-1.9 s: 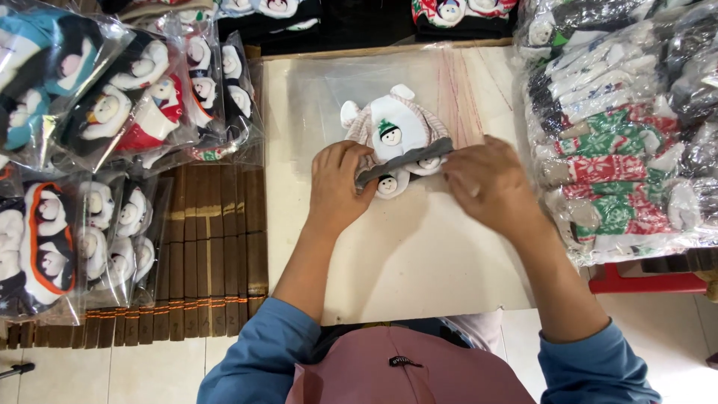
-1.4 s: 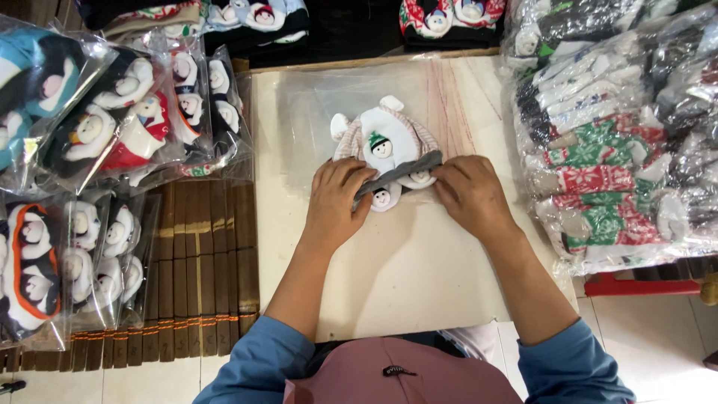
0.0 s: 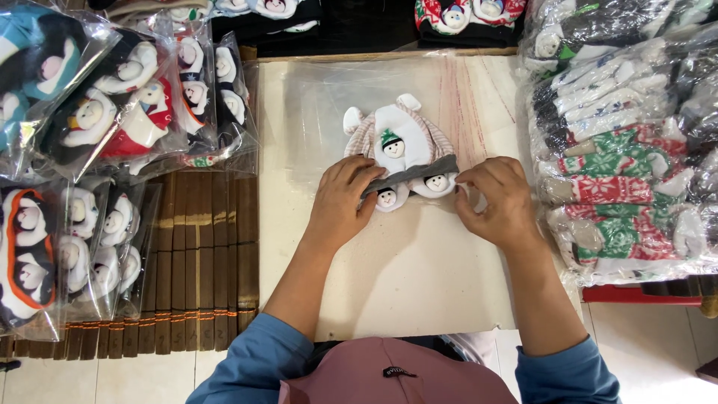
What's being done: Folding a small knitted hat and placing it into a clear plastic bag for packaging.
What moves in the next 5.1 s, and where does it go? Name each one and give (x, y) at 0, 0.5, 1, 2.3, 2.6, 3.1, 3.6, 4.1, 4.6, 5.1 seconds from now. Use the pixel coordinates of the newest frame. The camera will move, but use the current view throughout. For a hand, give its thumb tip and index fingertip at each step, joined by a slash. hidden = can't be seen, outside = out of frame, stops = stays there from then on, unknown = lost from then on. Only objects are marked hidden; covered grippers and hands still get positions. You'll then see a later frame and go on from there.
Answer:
left hand: (373, 194)/(381, 171) (373, 190)/(373, 178) (373, 191)/(373, 180) (352, 188)/(357, 181) (350, 191)/(360, 184) (349, 188)/(354, 180) (352, 186)/(351, 183) (348, 195)/(344, 194) (365, 202)/(375, 180) (389, 207)/(394, 178)
right hand: (459, 188)/(456, 181) (402, 196)/(403, 197) (403, 208)/(402, 208) (446, 186)/(447, 180) (453, 185)/(449, 177) (459, 185)/(454, 174) (458, 183)/(457, 170) (463, 183)/(459, 177) (450, 187)/(442, 172) (426, 196)/(413, 175)

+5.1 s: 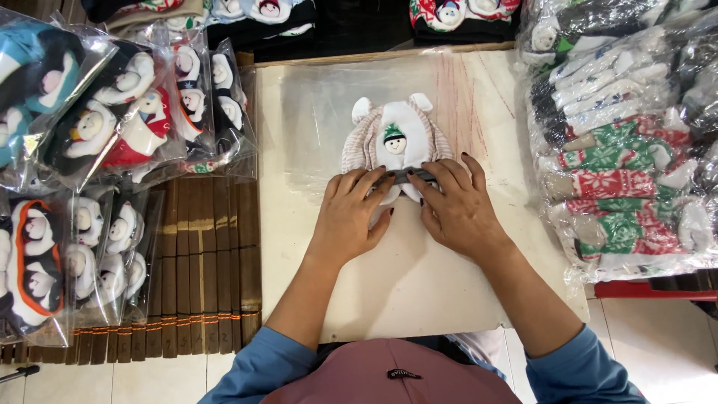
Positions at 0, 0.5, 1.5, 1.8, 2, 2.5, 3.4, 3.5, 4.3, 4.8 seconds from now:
pink and white knitted snowman hat: (396, 146) (397, 147) (396, 148) (397, 149) (399, 152) (403, 161) (407, 164) (407, 165) (388, 175) (470, 127)
left hand: (388, 211)/(393, 182) (393, 209)/(392, 183) (365, 186)/(375, 177) (372, 189)/(378, 172) (372, 189)/(378, 173) (369, 188)/(377, 174) (373, 191)/(351, 187) (374, 193)/(352, 187) (387, 220)/(396, 185) (420, 205)/(420, 172)
right hand: (426, 199)/(412, 178) (426, 199)/(413, 180) (399, 196)/(395, 195) (396, 195)/(396, 198) (396, 197)/(397, 200) (394, 213)/(394, 214) (432, 179)/(466, 173) (428, 177)/(464, 172) (393, 222)/(398, 182) (494, 144)/(496, 131)

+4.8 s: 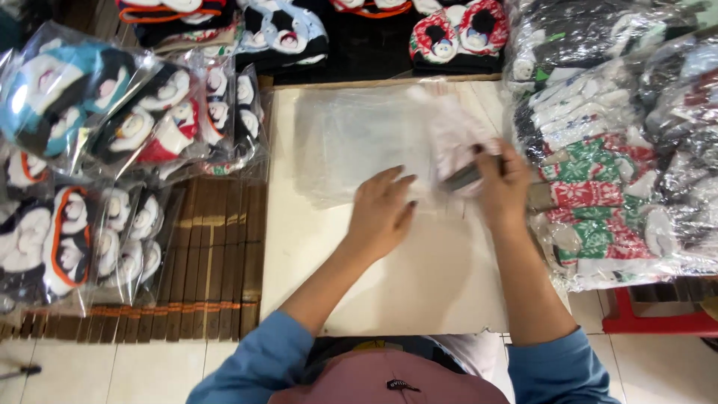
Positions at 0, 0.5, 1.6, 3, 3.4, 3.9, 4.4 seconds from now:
pink and white knitted snowman hat: (460, 140) (488, 132) (418, 159) (420, 156) (420, 155) (436, 257) (410, 287)
clear plastic bag: hidden (382, 134) (403, 194) (411, 183) (409, 180) (408, 179) (397, 182)
left hand: (414, 204)/(414, 174) (421, 189)/(430, 172) (375, 251)/(379, 234) (364, 227)/(366, 227) (362, 243)/(366, 239) (368, 232)/(367, 231) (379, 243)/(365, 218)
right hand: (481, 155)/(482, 144) (506, 144)/(509, 142) (435, 185)/(432, 166) (437, 182)/(434, 163) (438, 181)/(434, 163) (482, 274)/(469, 252) (454, 300)/(437, 284)

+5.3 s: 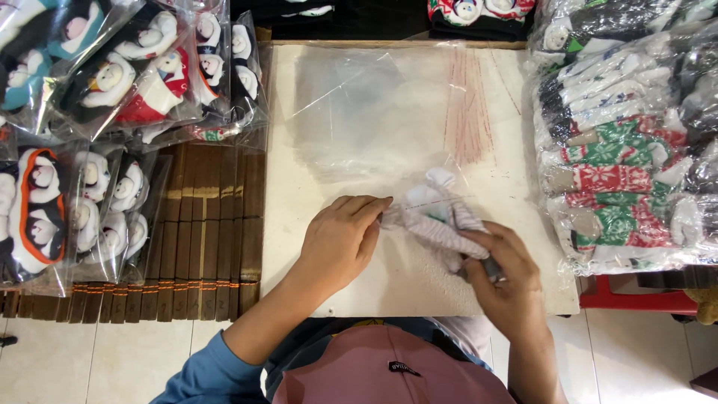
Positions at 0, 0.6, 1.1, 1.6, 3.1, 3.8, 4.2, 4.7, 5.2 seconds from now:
pink and white knitted snowman hat: (443, 224) (456, 200) (453, 179) (436, 160) (427, 150) (432, 124) (432, 115) (433, 110) (448, 119)
clear plastic bag: (413, 163) (430, 158) (432, 148) (408, 125) (422, 131) (434, 125) (434, 121) (434, 114) (449, 128)
left hand: (372, 220)/(390, 200) (434, 226)/(446, 196) (459, 227)/(482, 192) (422, 194)/(421, 148) (409, 197)/(381, 155) (401, 207)/(378, 157) (399, 204)/(379, 154) (363, 165)/(362, 131) (379, 182)/(378, 152)
right hand: (470, 261)/(464, 235) (463, 251)/(464, 224) (474, 199)/(471, 176) (464, 172)/(459, 156) (405, 203)/(400, 160) (416, 155)/(402, 128) (420, 153)/(410, 119) (444, 181)/(434, 139) (426, 181)/(425, 141)

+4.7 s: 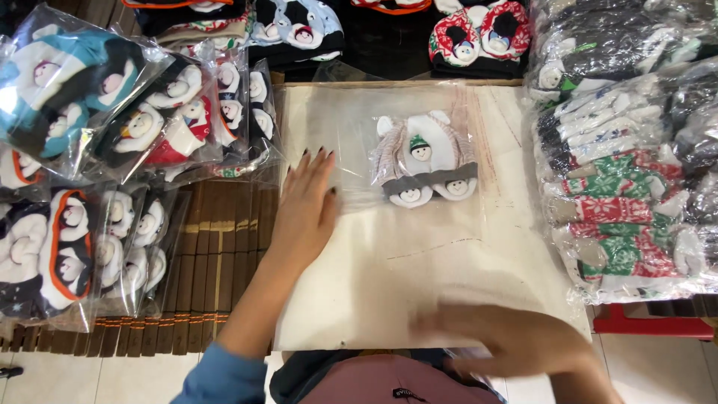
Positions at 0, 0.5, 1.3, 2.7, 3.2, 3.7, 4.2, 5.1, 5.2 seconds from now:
pink and white knitted snowman hat: (423, 159) (439, 161) (420, 156) (418, 156) (423, 155) (418, 155) (420, 160) (416, 148) (418, 148)
clear plastic bag: (424, 163) (441, 170) (419, 169) (421, 168) (425, 171) (420, 170) (420, 172) (419, 160) (419, 158)
left hand: (361, 204)/(359, 172) (377, 220)/(375, 191) (409, 159)/(409, 124) (415, 169)/(402, 135) (415, 176)/(401, 135) (367, 200)/(361, 192) (364, 213)/(364, 209) (350, 184)/(350, 184) (351, 183)/(351, 182)
right hand: (437, 224)/(425, 186) (421, 220)/(418, 182) (433, 154)/(439, 119) (423, 162)/(438, 136) (434, 163)/(446, 133) (470, 186)/(479, 179) (477, 209)/(475, 218) (489, 185)/(486, 177) (491, 181)/(486, 177)

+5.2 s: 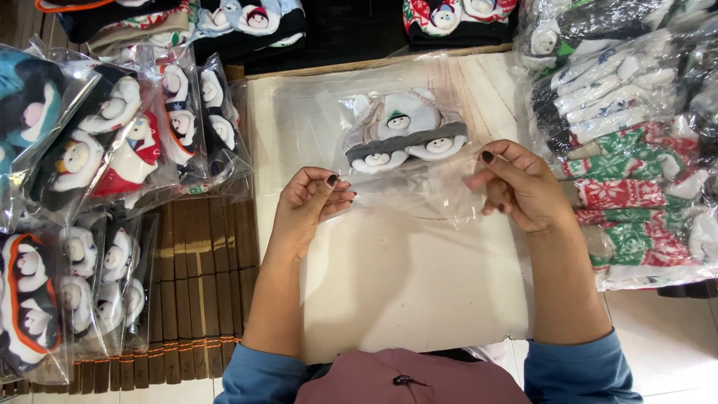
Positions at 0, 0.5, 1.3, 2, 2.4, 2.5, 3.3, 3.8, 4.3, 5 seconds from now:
left hand: (332, 178)/(332, 176) (330, 175)/(324, 162) (344, 203)/(344, 186) (348, 188)/(348, 173) (392, 150)/(385, 119) (391, 153)/(381, 120) (390, 157)/(376, 121) stops
right hand: (487, 160)/(482, 154) (478, 169)/(477, 167) (465, 186)/(468, 185) (453, 158)/(463, 131) (411, 138)/(423, 98) (405, 141)/(418, 100) (397, 145)/(410, 104) stops

